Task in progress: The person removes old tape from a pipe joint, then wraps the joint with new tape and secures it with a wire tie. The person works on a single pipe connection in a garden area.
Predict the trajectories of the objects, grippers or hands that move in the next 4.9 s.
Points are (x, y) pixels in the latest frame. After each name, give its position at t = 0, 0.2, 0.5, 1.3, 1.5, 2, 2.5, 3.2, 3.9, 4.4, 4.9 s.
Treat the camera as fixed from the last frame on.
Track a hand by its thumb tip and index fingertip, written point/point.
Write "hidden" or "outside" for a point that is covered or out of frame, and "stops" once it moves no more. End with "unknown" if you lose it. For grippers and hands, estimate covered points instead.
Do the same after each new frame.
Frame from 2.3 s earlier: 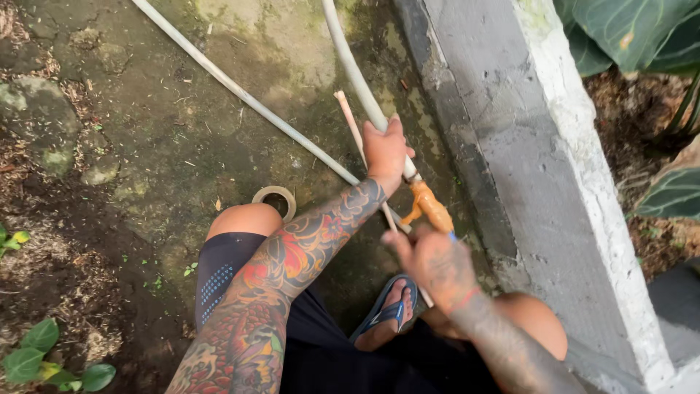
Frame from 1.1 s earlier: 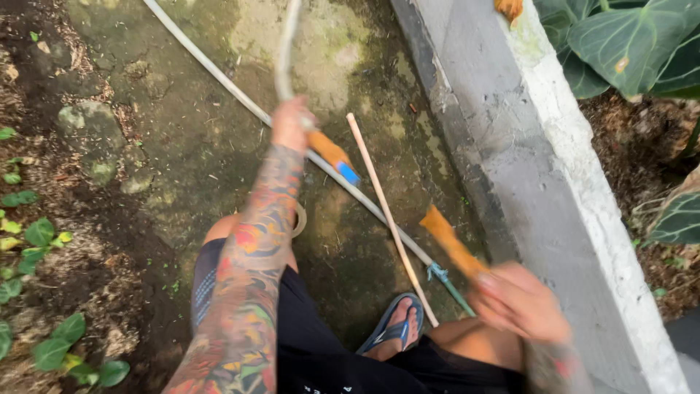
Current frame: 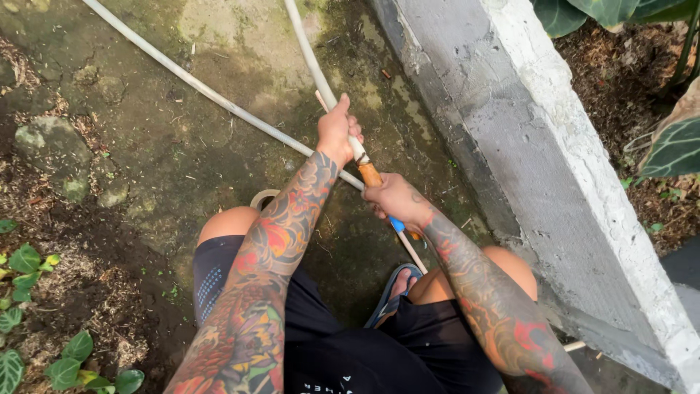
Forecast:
white hose with blue tip: (365, 164) (373, 155) (393, 150) (421, 168) (426, 167) (409, 178) (374, 233) (343, 166) (387, 213) (376, 203) (358, 148)
short orange tape scrap with curled end: hidden hidden hidden hidden hidden (453, 170) (424, 238) (395, 165) (443, 206) (414, 207) (365, 273)
long orange tape strip: (371, 176) (379, 169) (400, 166) (443, 183) (459, 172) (418, 171) (391, 241) (361, 168) (409, 220) (390, 211) (380, 150)
metal wire hook: hidden hidden hidden hidden hidden hidden hidden (398, 128) hidden hidden (416, 133)
left hand: (346, 82)/(348, 104) (355, 73)/(355, 95) (374, 71)/(376, 91) (441, 204)/(427, 157) (453, 190)/(418, 168) (406, 183)/(393, 204) (386, 257)/(372, 240) (364, 181)/(346, 171) (397, 233)/(377, 212) (373, 201)/(371, 197) (357, 158)/(354, 152)
right hand: (363, 195)/(370, 196) (374, 192)/(376, 187) (392, 186)/(394, 189) (485, 190)/(455, 216) (475, 171)/(458, 185) (482, 123)/(446, 149) (387, 176)/(389, 191) (403, 216)/(403, 163) (452, 181)/(457, 200) (430, 196)/(430, 206) (384, 224)/(393, 209)

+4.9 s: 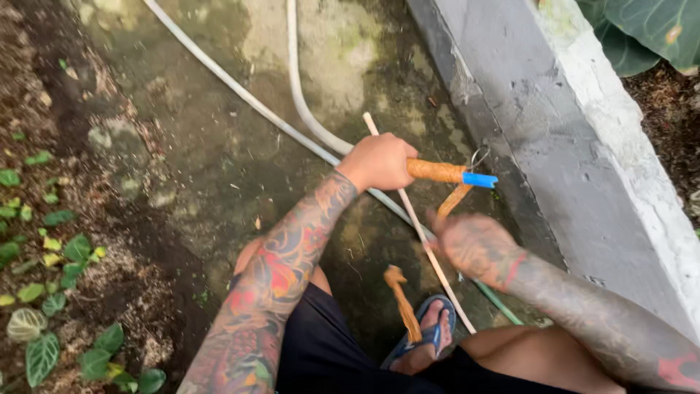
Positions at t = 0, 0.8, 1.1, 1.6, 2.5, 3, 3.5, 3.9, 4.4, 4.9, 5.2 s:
white hose with blue tip: (413, 167) (342, 159) (325, 182) (286, 178) (316, 209) (324, 169) (362, 185) (374, 226) (381, 209) (384, 215) (375, 219)
long orange tape strip: (436, 172) (357, 161) (339, 194) (268, 170) (288, 212) (309, 166) (367, 199) (373, 230) (376, 213) (377, 211) (364, 215)
metal wire hook: (479, 158) (393, 123) (378, 152) (278, 110) (260, 156) (289, 111) (381, 199) (403, 258) (391, 195) (403, 201) (376, 188)
left hand: (412, 177)/(408, 171) (371, 179)/(368, 159) (356, 202)/(358, 171) (324, 179)/(303, 172) (329, 219)/(308, 132) (289, 170)/(272, 144) (358, 218)/(357, 210) (363, 259)/(382, 257) (372, 239)/(366, 237) (379, 235)/(375, 241) (375, 240)/(359, 218)
right hand: (432, 249)/(442, 235) (378, 179)/(375, 153) (370, 195)/(365, 181) (384, 179)/(381, 165) (324, 217)/(318, 185) (341, 174)/(325, 148) (388, 154)/(368, 153) (373, 187)/(351, 193) (399, 189)/(386, 187) (386, 218)/(384, 208) (371, 210)/(376, 207)

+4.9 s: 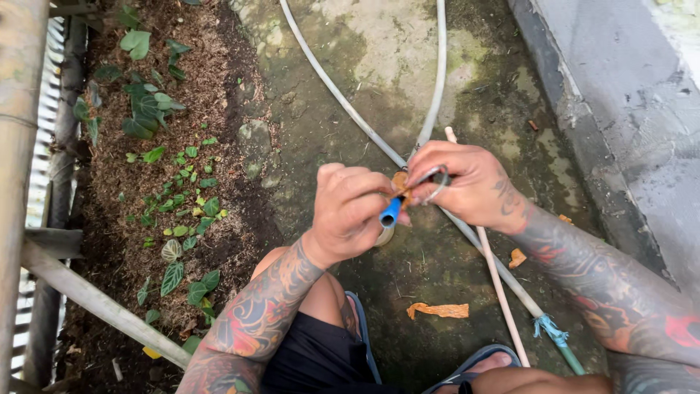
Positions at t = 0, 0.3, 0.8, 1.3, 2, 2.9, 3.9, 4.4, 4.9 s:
white hose with blue tip: (401, 184) (388, 181) (395, 175) (386, 165) (436, 244) (402, 177) (436, 228) (412, 179) (407, 194)
long orange tape strip: (400, 184) (385, 182) (391, 176) (382, 165) (429, 241) (373, 170) (381, 204) (346, 247) (379, 190)
metal wire hook: (433, 184) (406, 164) (402, 148) (393, 136) (463, 261) (405, 151) (460, 252) (424, 153) (427, 201)
left hand: (398, 208)/(383, 201) (387, 205)/(371, 174) (383, 187)/(380, 149) (372, 165)/(370, 143) (416, 267)/(439, 257) (377, 176)/(375, 167) (417, 259)/(429, 251) (399, 182)/(393, 170) (380, 218)/(396, 206)
right hand: (414, 198)/(412, 186) (399, 186)/(403, 182) (365, 216)/(365, 208) (386, 181)/(382, 138) (412, 245)/(408, 244) (345, 228)/(342, 217) (396, 217)/(396, 213) (357, 243)/(347, 236) (454, 119)/(448, 122)

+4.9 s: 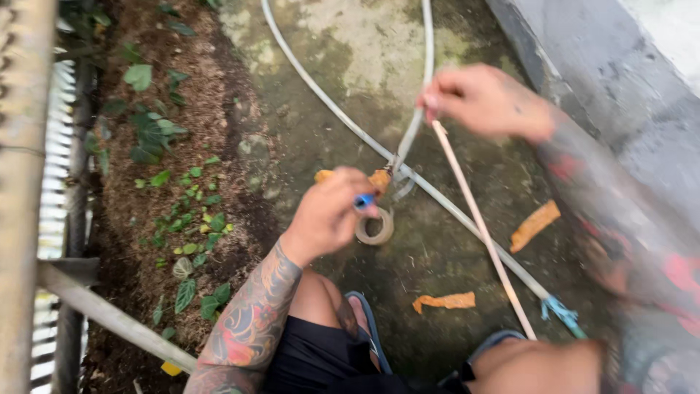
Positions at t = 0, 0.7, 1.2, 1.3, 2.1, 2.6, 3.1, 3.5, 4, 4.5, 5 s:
white hose with blue tip: (383, 178) (409, 192) (400, 174) (394, 172) (419, 204) (397, 186) (339, 147) (376, 155) (405, 193) (385, 162) (360, 146)
long orange tape strip: (355, 177) (381, 170) (376, 217) (367, 209) (409, 203) (361, 155) (341, 162) (349, 179) (388, 177) (428, 120) (353, 208)
metal wire hook: (402, 184) (408, 169) (412, 157) (401, 150) (439, 203) (406, 179) (335, 115) (370, 127) (422, 184) (381, 133) (341, 111)
left hand: (360, 205)/(373, 190) (394, 223)/(398, 223) (385, 185)/(378, 173) (379, 180)/(371, 167) (403, 234)/(413, 218) (384, 213)/(375, 200) (318, 143)/(312, 136) (351, 161)/(347, 151) (392, 214)/(393, 203) (364, 170)/(355, 161) (327, 145)/(321, 140)
right hand: (424, 105)/(421, 109) (401, 154)/(397, 160) (329, 241)/(322, 229) (331, 233)/(324, 217) (384, 213)/(378, 206) (364, 134)/(353, 129) (343, 229)/(333, 225) (337, 254)/(322, 229) (393, 162)/(370, 164) (440, 60)/(442, 46) (334, 237)/(321, 216)

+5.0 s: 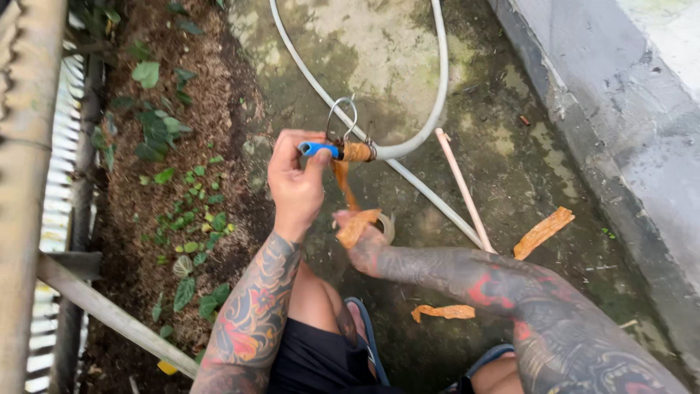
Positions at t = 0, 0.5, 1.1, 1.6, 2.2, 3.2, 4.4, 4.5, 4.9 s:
white hose with blue tip: (360, 152) (353, 157) (408, 196) (367, 156) (327, 136) (407, 193) (335, 141) (347, 145) (334, 136)
long orange tape strip: (352, 213) (346, 194) (412, 222) (370, 113) (342, 240) (384, 216) (343, 166) (351, 179) (355, 212)
metal wire hook: (342, 116) (342, 124) (424, 184) (333, 126) (293, 97) (400, 180) (296, 101) (311, 109) (291, 98)
left hand: (327, 150)/(321, 145) (323, 155)/(322, 152) (386, 211)/(396, 201) (323, 160)/(317, 151) (275, 125)/(273, 119) (390, 217)/(379, 202) (281, 128)/(279, 133) (295, 133)/(288, 139) (276, 127)/(272, 130)
right hand: (332, 242)/(320, 220) (368, 178)/(366, 184) (382, 204)/(372, 204) (388, 81)/(395, 76) (369, 266)/(367, 263) (389, 215)/(386, 212) (344, 232)/(336, 230) (339, 231)/(333, 222) (360, 263)/(355, 253)

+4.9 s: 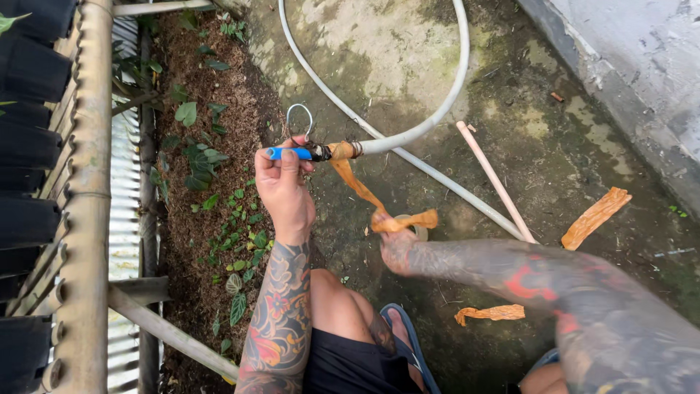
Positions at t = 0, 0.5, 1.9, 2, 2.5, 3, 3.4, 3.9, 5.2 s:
white hose with blue tip: (346, 150) (370, 162) (410, 169) (391, 148) (359, 143) (328, 143) (402, 182) (465, 247) (435, 217)
long orange tape strip: (383, 219) (370, 285) (498, 139) (467, 148) (371, 150) (376, 214) (378, 255) (390, 202) (491, 147)
metal wire hook: (299, 120) (338, 138) (402, 148) (360, 123) (317, 110) (273, 117) (410, 198) (496, 293) (442, 215)
left hand: (288, 151)/(285, 154) (327, 173)/(320, 169) (395, 200)/(382, 188) (360, 165)/(346, 158) (315, 145)/(302, 147) (267, 143)/(261, 148) (369, 214)/(376, 212) (458, 314)/(464, 311) (413, 245)/(424, 245)
right hand: (394, 270)/(388, 260) (369, 260)/(381, 251) (534, 85)/(528, 84) (499, 132)/(491, 134) (371, 248)/(367, 233) (408, 264)/(406, 260) (365, 129)/(365, 122) (412, 209)/(409, 213) (444, 195)/(431, 189)

